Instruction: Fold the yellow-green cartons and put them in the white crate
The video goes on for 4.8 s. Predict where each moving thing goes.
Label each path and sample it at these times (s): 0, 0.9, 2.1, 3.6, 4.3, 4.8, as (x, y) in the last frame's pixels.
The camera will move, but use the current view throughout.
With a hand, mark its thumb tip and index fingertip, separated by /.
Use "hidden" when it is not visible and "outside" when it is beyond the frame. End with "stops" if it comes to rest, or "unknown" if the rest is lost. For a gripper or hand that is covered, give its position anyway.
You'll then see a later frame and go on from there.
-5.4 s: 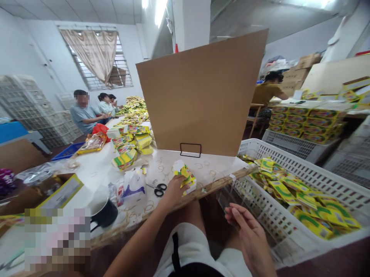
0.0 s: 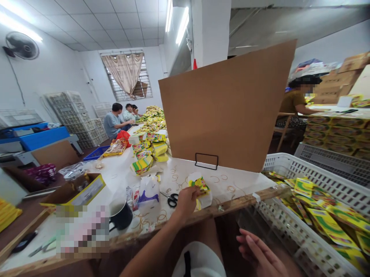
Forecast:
yellow-green carton: (198, 187) (232, 233) (234, 261) (233, 256) hidden hidden
left hand: (199, 193)/(203, 191) (229, 234)/(242, 227) (236, 268)/(229, 229) (233, 260)/(228, 226) (200, 200)/(203, 197) (195, 192)/(200, 192)

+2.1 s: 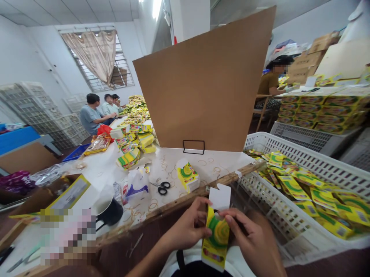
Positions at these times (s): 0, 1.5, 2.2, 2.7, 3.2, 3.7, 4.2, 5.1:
yellow-green carton: (187, 173) (187, 173) (185, 175) (184, 174) (229, 207) (216, 218) (214, 214) (207, 208)
left hand: (219, 239)/(213, 207) (217, 232)/(213, 204) (187, 184)/(191, 182) (182, 178)/(187, 177) (212, 232)/(225, 226) (212, 217)/(225, 203) (210, 213)/(220, 206) (204, 208)/(210, 196)
right hand: (225, 218)/(219, 216) (225, 213)/(220, 205) (246, 209)/(246, 205) (239, 213)/(238, 207) (235, 212)/(234, 207) (221, 219)/(221, 210) (218, 220)/(216, 214) (213, 219)/(211, 210)

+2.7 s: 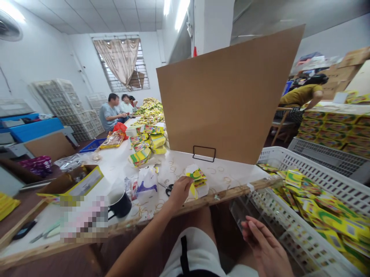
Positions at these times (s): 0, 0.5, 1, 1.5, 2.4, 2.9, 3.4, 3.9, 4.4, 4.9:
yellow-green carton: (195, 178) (242, 217) (228, 226) (226, 222) (219, 214) (220, 216) (226, 229) (228, 245) (224, 234) (224, 239)
left hand: (192, 182)/(197, 182) (222, 240)/(237, 236) (225, 224)/(237, 213) (222, 220)/(232, 216) (216, 214)/(222, 204) (216, 211)/(218, 205) (223, 232)/(220, 210) (227, 248)/(223, 212) (219, 236)/(225, 212) (222, 241)/(226, 211)
right hand: (251, 227)/(250, 221) (247, 225)/(245, 219) (233, 229)/(232, 220) (228, 229)/(226, 223) (223, 227)/(221, 219) (223, 228)/(225, 236) (234, 228)/(232, 209) (235, 229)/(232, 232) (234, 229)/(230, 215) (224, 229)/(229, 217)

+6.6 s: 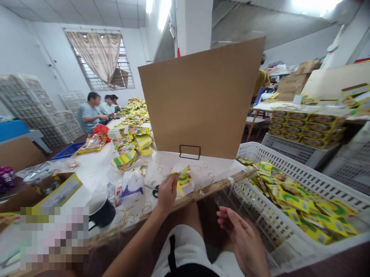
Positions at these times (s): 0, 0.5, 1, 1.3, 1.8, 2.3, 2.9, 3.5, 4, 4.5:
yellow-green carton: (183, 178) (213, 213) (206, 218) (202, 214) (207, 217) (207, 237) (206, 230) (204, 230) (276, 186) hidden
left hand: (179, 181)/(184, 179) (202, 212)/(204, 197) (203, 208)/(212, 202) (202, 208)/(208, 201) (208, 216)/(200, 194) (209, 236)/(204, 211) (205, 228)/(207, 206) (207, 228)/(205, 204) (193, 195)/(192, 179) (184, 186)/(190, 186)
right hand: (228, 210)/(222, 208) (219, 214)/(219, 208) (211, 217)/(211, 212) (209, 217)/(207, 210) (210, 216)/(214, 213) (215, 216)/(215, 220) (213, 218)/(212, 207) (212, 218)/(211, 205) (252, 210)/(265, 208) (228, 210)/(222, 208)

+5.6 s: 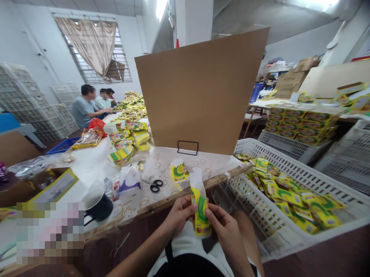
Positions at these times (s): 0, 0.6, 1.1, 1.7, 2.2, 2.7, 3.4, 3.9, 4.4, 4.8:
yellow-green carton: (200, 206) (203, 214) (205, 225) (204, 223) (204, 223) (291, 166) hidden hidden hidden hidden
yellow-green carton: (179, 171) (179, 171) (179, 171) (179, 171) (179, 171) (180, 172) (185, 178) (199, 204) (197, 206) (199, 210)
left hand: (201, 205)/(207, 203) (202, 218)/(199, 193) (206, 229)/(203, 199) (201, 225)/(206, 201) (205, 225)/(203, 200) (182, 184)/(182, 172) (179, 189)/(187, 186) (194, 203)/(198, 190) (196, 207)/(204, 200) (199, 202)/(202, 197)
right hand: (206, 212)/(203, 207) (211, 212)/(212, 196) (215, 209)/(212, 198) (209, 214)/(211, 204) (212, 212)/(209, 204) (242, 204)/(247, 202) (219, 205)/(211, 203) (208, 210)/(208, 204) (204, 212)/(201, 207) (203, 212)/(202, 217)

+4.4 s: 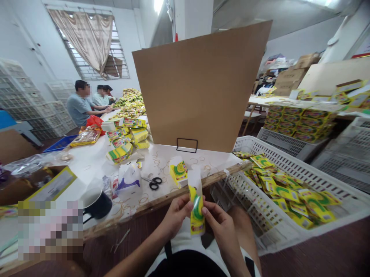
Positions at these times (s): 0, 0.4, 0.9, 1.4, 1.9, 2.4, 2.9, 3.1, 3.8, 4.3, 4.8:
yellow-green carton: (197, 204) (199, 207) (199, 218) (203, 225) (201, 223) (200, 222) (278, 174) hidden hidden hidden hidden
yellow-green carton: (179, 169) (179, 169) (179, 169) (179, 169) (179, 169) (179, 169) (179, 168) (179, 170) (199, 206) (196, 207) (201, 207)
left hand: (195, 205)/(203, 198) (197, 200)/(201, 195) (199, 221)/(198, 199) (203, 224)/(202, 199) (202, 224)/(203, 198) (202, 221)/(200, 197) (187, 186)/(187, 171) (182, 179)/(184, 177) (196, 202)/(200, 190) (198, 204)/(204, 199) (199, 208)/(191, 186)
right hand: (202, 210)/(200, 204) (202, 209)/(201, 214) (208, 211)/(205, 201) (218, 208)/(210, 201) (205, 212)/(206, 200) (206, 212)/(204, 198) (243, 200)/(251, 196) (226, 202)/(226, 199) (206, 208)/(207, 204) (201, 211)/(199, 207) (206, 208)/(210, 195)

